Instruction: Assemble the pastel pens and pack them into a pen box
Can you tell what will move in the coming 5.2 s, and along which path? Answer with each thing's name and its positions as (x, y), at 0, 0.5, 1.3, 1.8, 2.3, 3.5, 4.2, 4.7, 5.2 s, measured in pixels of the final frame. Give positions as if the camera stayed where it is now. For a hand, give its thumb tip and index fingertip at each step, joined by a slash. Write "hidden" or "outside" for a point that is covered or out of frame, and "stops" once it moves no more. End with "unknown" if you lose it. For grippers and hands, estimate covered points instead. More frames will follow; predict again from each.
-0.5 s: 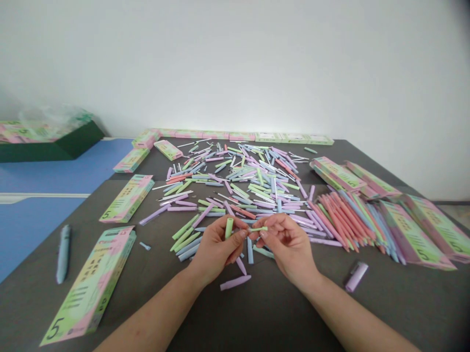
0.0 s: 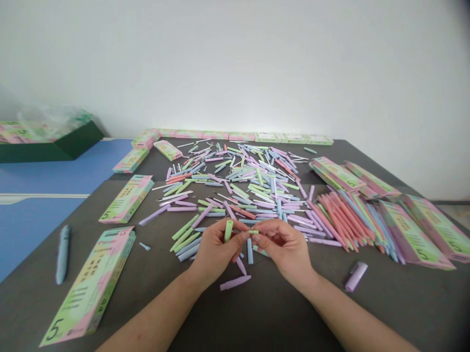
green pen upper barrel: (228, 231) (229, 232) (243, 237) (245, 236) (247, 234) (245, 228) stops
small green pen clicker: (253, 232) (254, 232) (260, 226) (260, 222) (260, 223) (262, 220) hidden hidden hidden
left hand: (252, 233)/(247, 234) (252, 235)/(249, 237) (250, 238)/(259, 231) (252, 245)/(257, 233) (239, 238)/(259, 226) (248, 231)/(252, 225) (247, 231)/(253, 226) (248, 231)/(254, 225) (251, 233)/(257, 235)
right hand: (255, 237)/(258, 233) (254, 237)/(259, 235) (258, 229)/(263, 226) (265, 221)/(267, 221) (266, 220)/(267, 219) (262, 222)/(261, 217) stops

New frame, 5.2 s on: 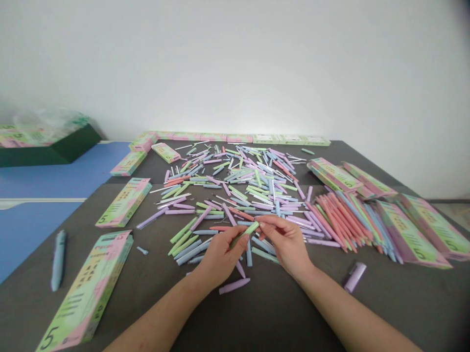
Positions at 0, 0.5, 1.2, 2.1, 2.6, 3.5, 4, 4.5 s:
green pen upper barrel: (247, 232) (245, 223) (240, 222) (243, 224) (247, 227) stops
white ink refill: hidden hidden hidden (270, 204) (260, 212) (259, 212) (259, 217) (253, 217)
left hand: (250, 235)/(255, 237) (245, 229)/(248, 236) (239, 226)/(248, 226) (243, 229)/(248, 226) (245, 232)/(252, 230) (248, 235)/(253, 239) (250, 237)/(254, 240) (247, 234)/(253, 227)
right hand: (261, 225)/(257, 220) (247, 206)/(241, 205) (227, 201)/(225, 202) (280, 194)/(274, 191) (263, 204)/(259, 198) (257, 208)/(254, 214) (265, 203)/(261, 213) (257, 202)/(252, 213)

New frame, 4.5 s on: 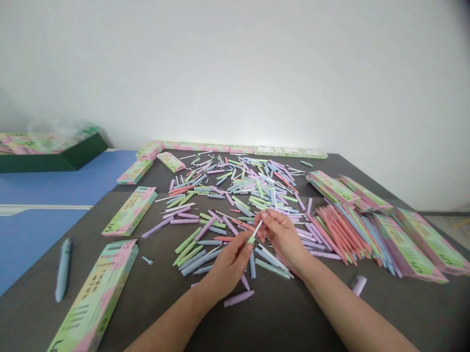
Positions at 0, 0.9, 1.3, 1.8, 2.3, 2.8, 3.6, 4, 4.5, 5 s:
green pen upper barrel: (251, 241) (240, 237) stops
white ink refill: (258, 228) (248, 223) stops
left hand: (253, 245)/(258, 238) (241, 239)/(247, 236) stops
right hand: (262, 214)/(258, 224) (242, 191)/(238, 190) (253, 191)/(249, 190) (244, 194)/(238, 188) (247, 191)/(246, 191) (245, 181)/(244, 180) (247, 181)/(244, 183) (244, 179)/(242, 181) (239, 185)/(233, 182) (238, 190)/(233, 187)

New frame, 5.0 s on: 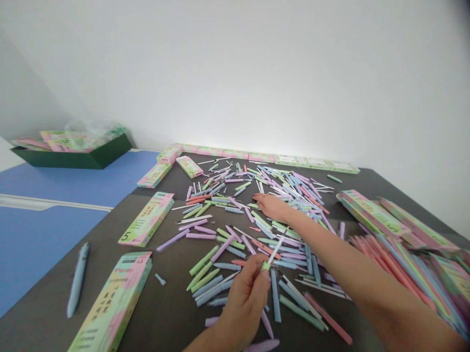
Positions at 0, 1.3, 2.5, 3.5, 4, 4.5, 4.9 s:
right hand: (258, 203)/(252, 199) (273, 194)/(272, 189) (275, 198)/(272, 199) (298, 196)/(294, 191) (280, 201)/(280, 195) (297, 199)/(296, 194) (296, 199)/(289, 192)

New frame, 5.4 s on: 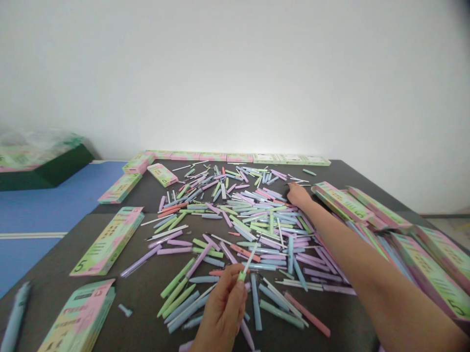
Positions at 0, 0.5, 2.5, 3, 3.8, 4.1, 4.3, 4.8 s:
green pen upper barrel: (242, 277) (242, 277) (241, 275) (242, 275) (254, 292) (257, 296) (259, 299) (261, 303)
white ink refill: (250, 259) (251, 259) (250, 257) (251, 257) (266, 270) (272, 277) (277, 281) (278, 285)
tiny metal spring: hidden hidden hidden hidden (294, 247) (302, 260) (303, 266) (303, 279)
left hand: (243, 278)/(248, 273) (244, 277)/(249, 273) (244, 278)/(248, 271) (244, 279)/(248, 272) (256, 300)/(262, 282) (258, 304)/(267, 287) (259, 307)/(268, 290) (261, 310)/(269, 291)
right hand: (281, 192)/(283, 187) (290, 191)/(287, 188) (301, 207)/(303, 201) (302, 206)/(304, 201) (306, 250)/(308, 241) (315, 261)/(319, 255) (320, 267)/(323, 261) (314, 276)/(319, 271)

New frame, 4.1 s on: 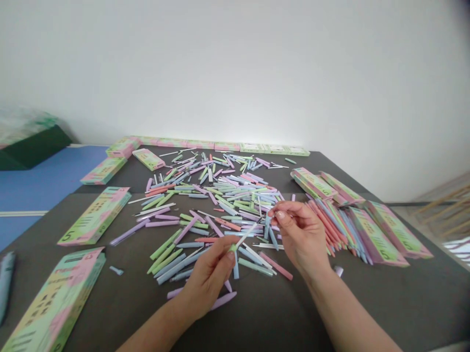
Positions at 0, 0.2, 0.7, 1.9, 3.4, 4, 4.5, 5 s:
white ink refill: (246, 235) (250, 239) (251, 241) (252, 240) (243, 234) (245, 242) (247, 245) (245, 248)
tiny metal spring: (267, 214) (267, 218) (265, 226) hidden hidden hidden hidden hidden
green tapered pen lower barrel: hidden hidden hidden hidden (266, 203) (284, 211) (266, 228) (258, 234)
left hand: (233, 253)/(242, 243) (234, 257)/(243, 247) (235, 258)/(244, 248) (243, 259)/(249, 258) (233, 251)/(238, 245) (236, 255)/(242, 255) (240, 259)/(245, 254) (242, 262)/(245, 259)
right hand: (276, 214)/(280, 210) (279, 217)/(281, 212) (274, 223)/(278, 218) (263, 203)/(257, 202) (275, 209)/(272, 204) (286, 213)/(280, 210) (264, 230)/(261, 228) (255, 236)/(253, 235)

